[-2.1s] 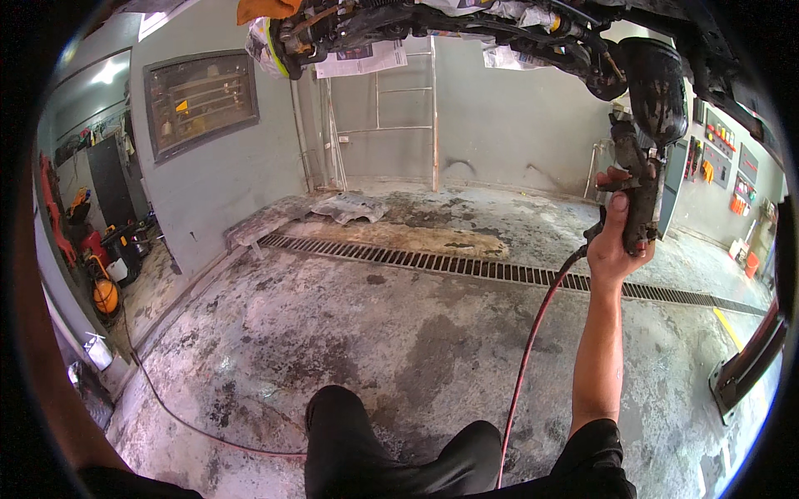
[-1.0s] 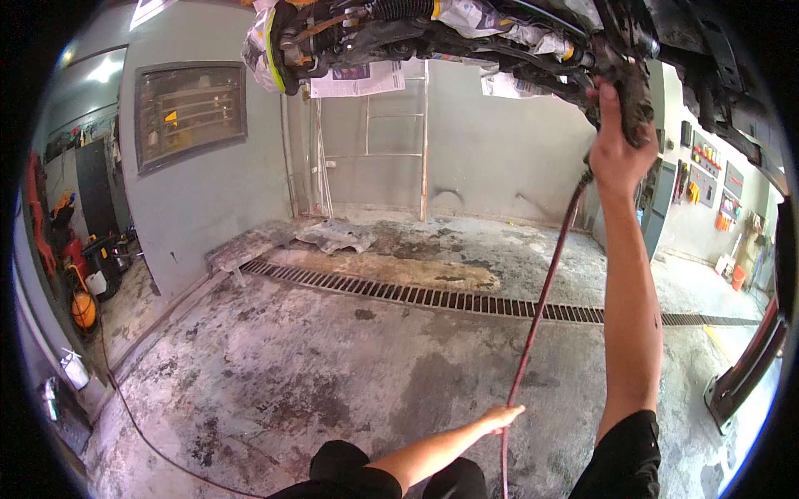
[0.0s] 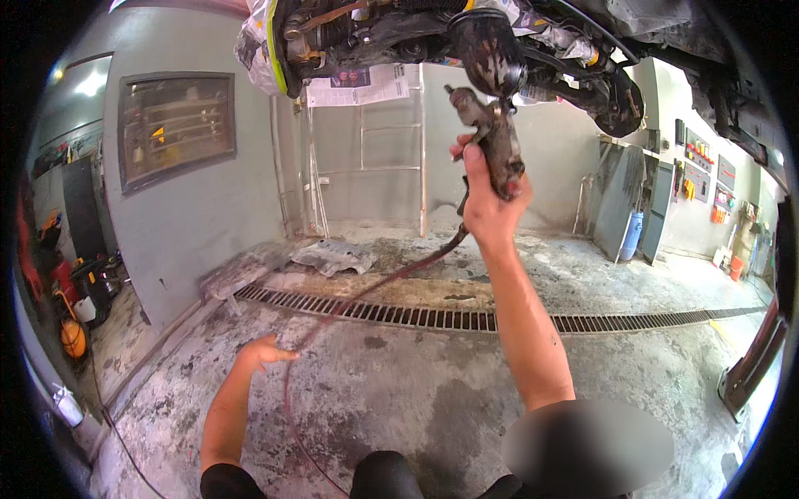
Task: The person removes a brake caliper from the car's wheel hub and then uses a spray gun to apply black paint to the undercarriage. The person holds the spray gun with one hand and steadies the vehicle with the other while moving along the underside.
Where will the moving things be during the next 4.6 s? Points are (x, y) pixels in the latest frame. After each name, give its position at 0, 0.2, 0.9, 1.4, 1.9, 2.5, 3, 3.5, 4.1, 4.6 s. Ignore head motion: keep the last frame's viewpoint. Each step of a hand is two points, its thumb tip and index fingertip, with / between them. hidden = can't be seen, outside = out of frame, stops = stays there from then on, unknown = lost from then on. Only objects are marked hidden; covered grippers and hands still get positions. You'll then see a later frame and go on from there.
spray gun with black paint cup: (496, 131) (467, 161) (490, 221) (483, 228) (470, 177) (484, 94) (484, 90) (486, 93) (476, 98) (453, 119)
red air hose: (327, 318) (357, 314) (406, 306) (440, 322) (445, 296) (418, 266) (419, 268) (417, 271) (409, 275) (394, 289)
left hand: (297, 335)/(276, 326) (314, 234)/(299, 222) (521, 151)/(513, 149) (514, 179)/(497, 172) (414, 94)/(386, 96) (234, 299)/(227, 308) (231, 305)/(225, 314) (233, 316)/(225, 320) (235, 324)/(227, 332) (235, 335)/(224, 344)
right hand: (471, 150)/(472, 136) (442, 179)/(449, 157) (470, 241)/(488, 216) (472, 246)/(481, 223) (457, 189)/(458, 170) (467, 98)/(454, 103) (465, 95)/(453, 101) (464, 97)/(457, 102) (455, 104)/(447, 107) (429, 132)/(422, 137)

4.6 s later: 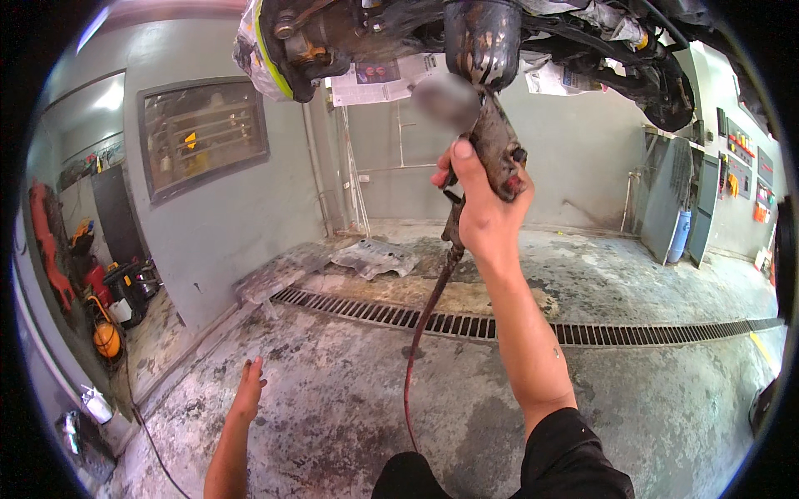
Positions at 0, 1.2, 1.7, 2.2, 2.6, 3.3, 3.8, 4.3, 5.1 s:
spray gun with black paint cup: (489, 122) (464, 141) (460, 124) (461, 159) (501, 146) (488, 147) (501, 149) (389, 99) (391, 79)
red air hose: (412, 353) (411, 356) (383, 353) (430, 353) (466, 319) (478, 326) (465, 329) (407, 345) (399, 342)
left hand: (257, 359)/(249, 362) (256, 381)/(246, 385) (255, 395)/(248, 400) (261, 383)/(249, 384) (344, 392)/(338, 388) (347, 394)/(338, 392) (345, 398)/(337, 394) (327, 400)/(323, 397) (319, 406)/(314, 402)
right hand: (456, 143)/(449, 148) (435, 159)/(431, 167) (421, 147)/(420, 149) (435, 176)/(437, 174) (475, 159)/(466, 156) (464, 163)/(462, 164) (475, 162)/(468, 157) (361, 119)/(380, 112) (363, 65)/(381, 71)

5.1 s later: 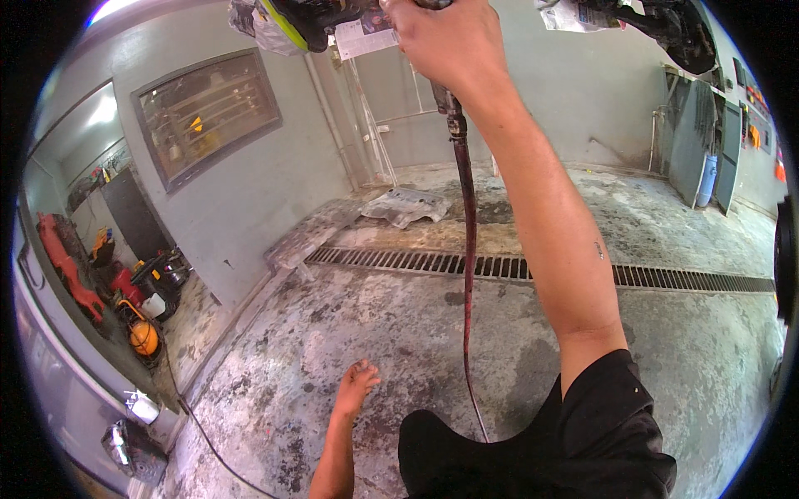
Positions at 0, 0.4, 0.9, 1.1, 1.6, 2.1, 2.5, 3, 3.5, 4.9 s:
spray gun with black paint cup: (431, 6) (442, 11) (414, 9) (438, 5) outside outside outside (445, 4) (466, 18) outside
red air hose: (469, 287) (476, 289) (481, 287) (477, 289) (456, 277) (449, 278) (457, 281) (471, 287) (480, 283) (454, 303)
left hand: (371, 365)/(364, 361) (368, 368)/(362, 363) (372, 367)/(365, 361) (373, 366)/(367, 360) (367, 367)/(362, 362) (361, 373)/(356, 368) (363, 373)/(356, 369) (364, 370)/(357, 366) (367, 366)/(361, 363) (355, 373)/(352, 366)
right hand: outside/(416, 0) (418, 5)/(425, 17) outside/(427, 3) outside/(427, 7) outside/(391, 1) (366, 4)/(381, 1) (380, 6)/(392, 5) (420, 5)/(419, 16) (437, 27)/(435, 41) (309, 15)/outside

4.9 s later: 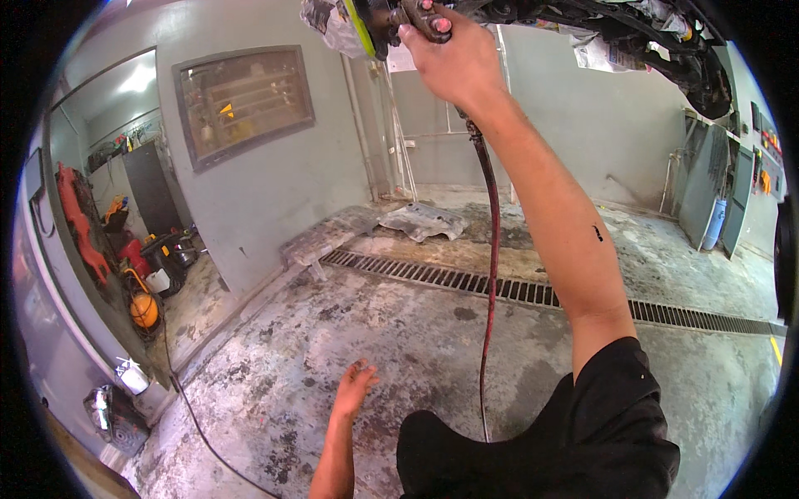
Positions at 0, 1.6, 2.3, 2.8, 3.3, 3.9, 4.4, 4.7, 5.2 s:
spray gun with black paint cup: (418, 15) (503, 4) (516, 42) (537, 62) (562, 99) (557, 107) (543, 113) (537, 118) (556, 130)
red air hose: (492, 293) (525, 267) (526, 302) (530, 285) (552, 258) (576, 222) (573, 228) (567, 237) (582, 214)
left hand: (370, 367)/(365, 361) (376, 361)/(369, 357) (380, 366)/(372, 362) (381, 365)/(372, 360) (442, 365)/(419, 351) (432, 369)/(400, 367) (435, 383)/(399, 388) (437, 375)/(400, 379) (453, 327)/(418, 321)
right hand: (409, 29)/(426, 10) outside (501, 45)/(497, 52) (515, 68)/(508, 74) (545, 103)/(534, 107) (550, 116)/(537, 114) (538, 125)/(529, 123) (531, 127)/(523, 127) (556, 141)/(543, 137)

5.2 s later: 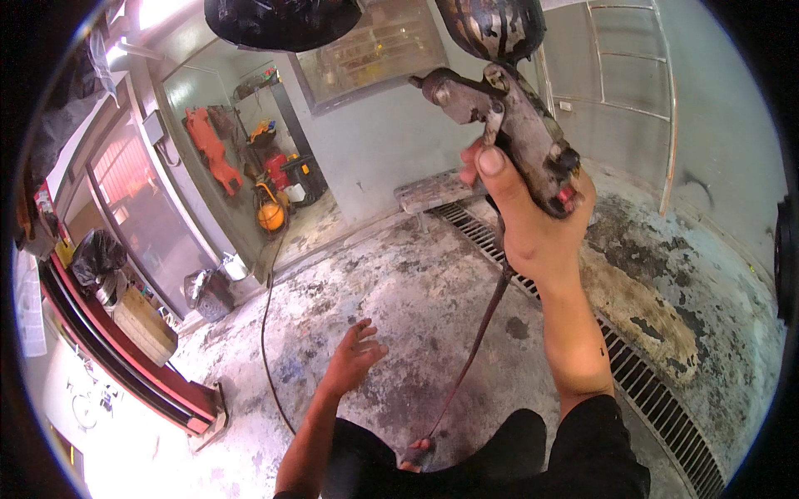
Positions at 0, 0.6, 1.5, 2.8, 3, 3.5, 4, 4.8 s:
spray gun with black paint cup: (519, 119) (548, 159) (566, 150) (562, 139) (602, 133) (601, 150) (603, 145) (587, 152)
red air hose: (474, 349) (488, 335) (499, 342) (489, 352) (481, 348) (476, 355) (477, 352) (479, 345)
left hand: (384, 349)/(368, 324) (431, 350)/(414, 327) (452, 359)/(445, 324) (443, 356)/(435, 324) stops
right hand: (480, 153)/(482, 139) (517, 190)/(520, 174) (535, 181)/(536, 168) (527, 179)/(529, 164) (564, 168)/(561, 153) (563, 185)/(559, 145) (565, 170)/(560, 162) (553, 186)/(545, 167)

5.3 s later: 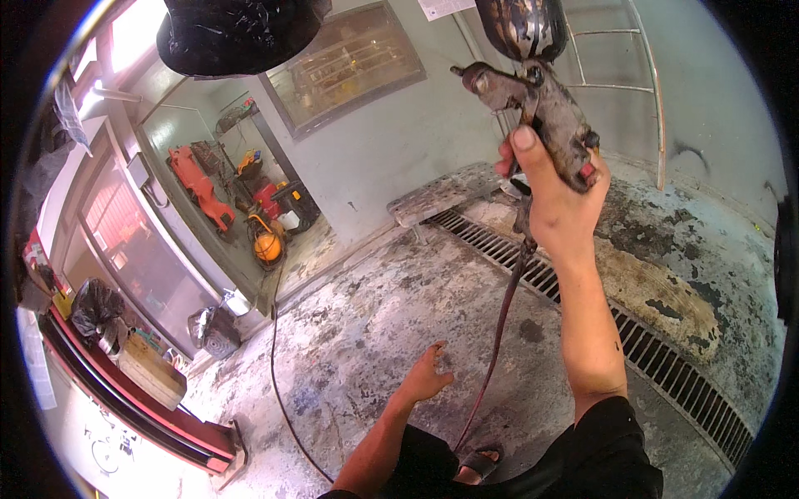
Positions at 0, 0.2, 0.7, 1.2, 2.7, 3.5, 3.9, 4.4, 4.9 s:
spray gun with black paint cup: (546, 102) (533, 93) (520, 140) (564, 120) (703, 144) (728, 134) (733, 112) hidden hidden
red air hose: (496, 352) (492, 340) (493, 350) (502, 353) (562, 387) (568, 384) (576, 381) (577, 383) (577, 404)
left hand: (452, 376)/(442, 343) (450, 376)/(438, 343) (448, 376)/(437, 343) (451, 376)/(440, 344) (465, 369)/(454, 336) stops
right hand: (514, 130)/(509, 126) (502, 116)/(500, 112) (490, 171)/(489, 163) (531, 145)/(524, 135) (680, 162)/(661, 158) (706, 154)/(691, 138) (707, 121)/(693, 109) (706, 79)/(692, 74) (723, 101)/(693, 87)

